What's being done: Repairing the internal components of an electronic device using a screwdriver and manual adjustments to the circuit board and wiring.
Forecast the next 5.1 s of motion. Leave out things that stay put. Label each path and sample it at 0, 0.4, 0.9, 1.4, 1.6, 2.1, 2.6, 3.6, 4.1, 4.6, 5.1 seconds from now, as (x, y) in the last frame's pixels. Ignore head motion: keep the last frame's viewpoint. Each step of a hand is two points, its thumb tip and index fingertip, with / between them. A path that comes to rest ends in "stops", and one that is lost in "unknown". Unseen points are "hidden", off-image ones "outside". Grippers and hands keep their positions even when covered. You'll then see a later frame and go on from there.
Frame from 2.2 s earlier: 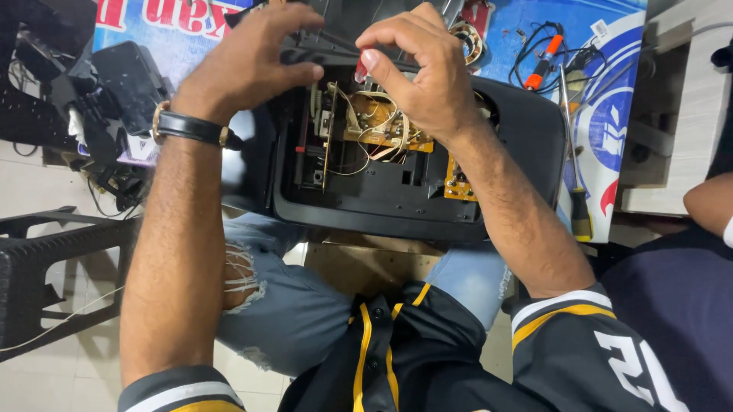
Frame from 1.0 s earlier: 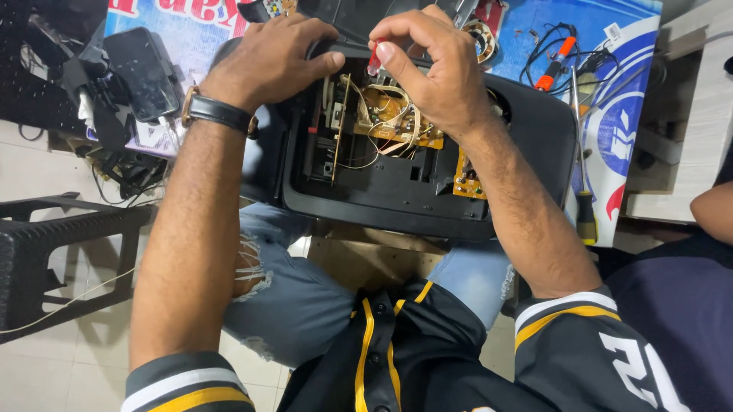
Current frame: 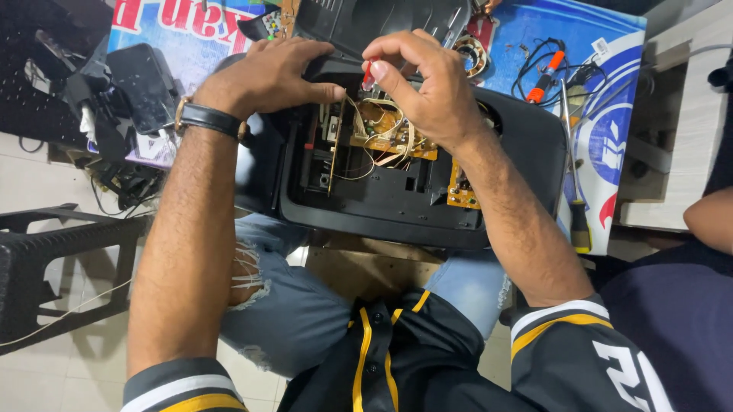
left hand: (344, 91)/(331, 48) (344, 100)/(330, 48) (341, 112)/(330, 47) (338, 96)/(330, 49) (337, 111)/(330, 47) (337, 95)/(331, 49) (335, 105)/(338, 54) (339, 102)/(338, 46) (340, 103)/(335, 45) (337, 102)/(335, 46) (338, 95)/(336, 52)
right hand: (373, 66)/(367, 59) (372, 66)/(366, 61) (371, 66)/(365, 61) (370, 66)/(364, 60) (371, 64)/(363, 58) (371, 65)/(364, 60) (373, 69)/(361, 57) (363, 74)/(359, 72) (359, 74)/(355, 63) (348, 78)/(358, 82) (360, 79)/(356, 58)

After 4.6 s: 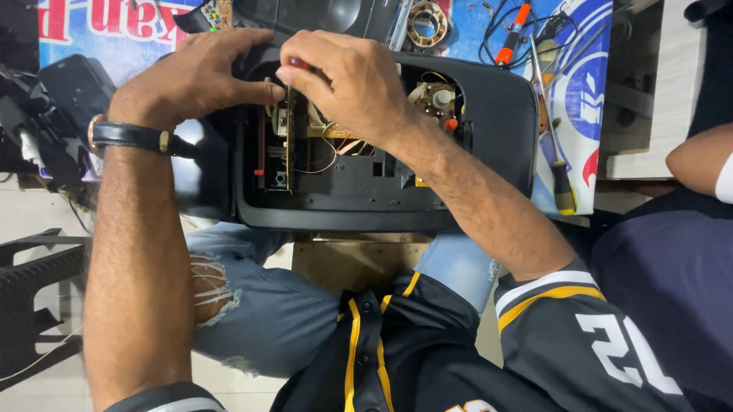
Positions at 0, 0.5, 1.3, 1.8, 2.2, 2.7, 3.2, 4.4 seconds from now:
red-handled screwdriver: (297, 65) (304, 56) (308, 56) stops
left hand: (278, 95)/(269, 31) (278, 86)/(272, 39) (279, 68)/(276, 39) (285, 69)/(273, 35) (284, 62)/(271, 38) (290, 77)/(270, 36) (286, 61)/(275, 44) (285, 66)/(273, 39)
right hand: (279, 67)/(291, 70) (293, 67)/(284, 44) (294, 67)/(286, 42) (294, 65)/(290, 49) (295, 65)/(288, 40) stops

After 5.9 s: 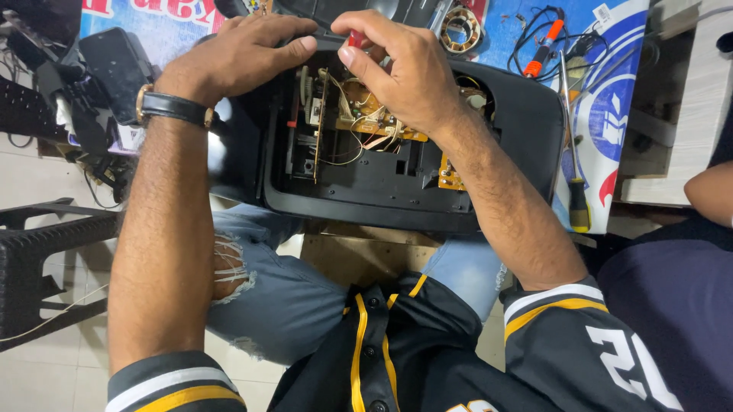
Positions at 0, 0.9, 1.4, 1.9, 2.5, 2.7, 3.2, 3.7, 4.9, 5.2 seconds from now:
left hand: (316, 54)/(314, 23) (317, 92)/(315, 23) (316, 78)/(313, 22) (317, 78)/(312, 21) (315, 85)/(311, 23) (316, 60)/(311, 22) (314, 86)/(312, 26) (314, 73)/(310, 23) (312, 57)/(313, 24) (309, 53)/(315, 23)

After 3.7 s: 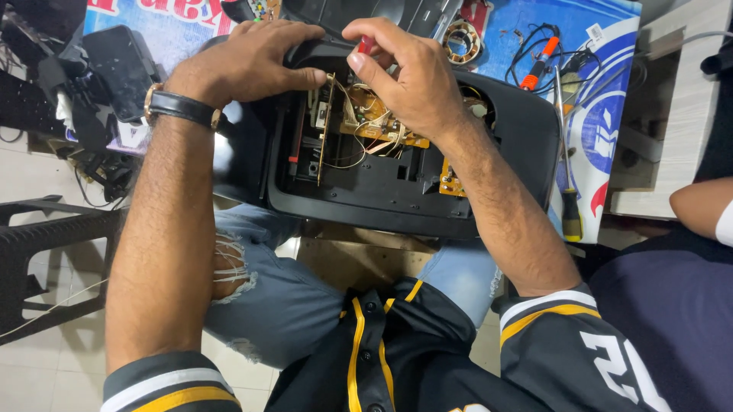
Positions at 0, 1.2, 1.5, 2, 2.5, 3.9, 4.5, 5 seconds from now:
red-handled screwdriver: (365, 47) (365, 47) (365, 47) (366, 48) (366, 49) (364, 62) (387, 49) (437, 50)
left hand: (324, 79)/(320, 31) (322, 64)/(323, 32) (318, 59)/(324, 32) (330, 66)/(324, 32) (335, 74)/(325, 34) (329, 62)/(319, 40) (331, 56)/(324, 35) (364, 48)/(355, 31)
right hand: (351, 59)/(346, 35) (351, 59)/(347, 36) (350, 59)/(347, 37) (351, 60)/(346, 37) (351, 60)/(348, 37) (344, 70)/(354, 76) (365, 47)/(375, 55) (432, 4)/(440, 20)

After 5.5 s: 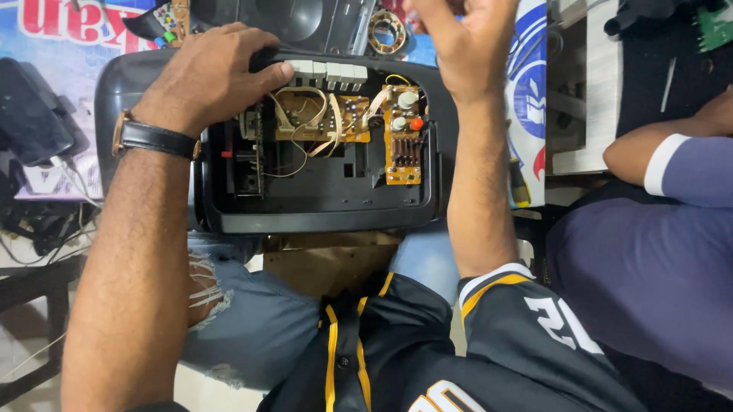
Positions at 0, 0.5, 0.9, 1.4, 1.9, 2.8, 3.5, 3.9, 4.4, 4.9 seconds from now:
red-handled screwdriver: (417, 59) (480, 75) (455, 70) (449, 71) (448, 73) (447, 75) (441, 76) (437, 81) (435, 79) (430, 79)

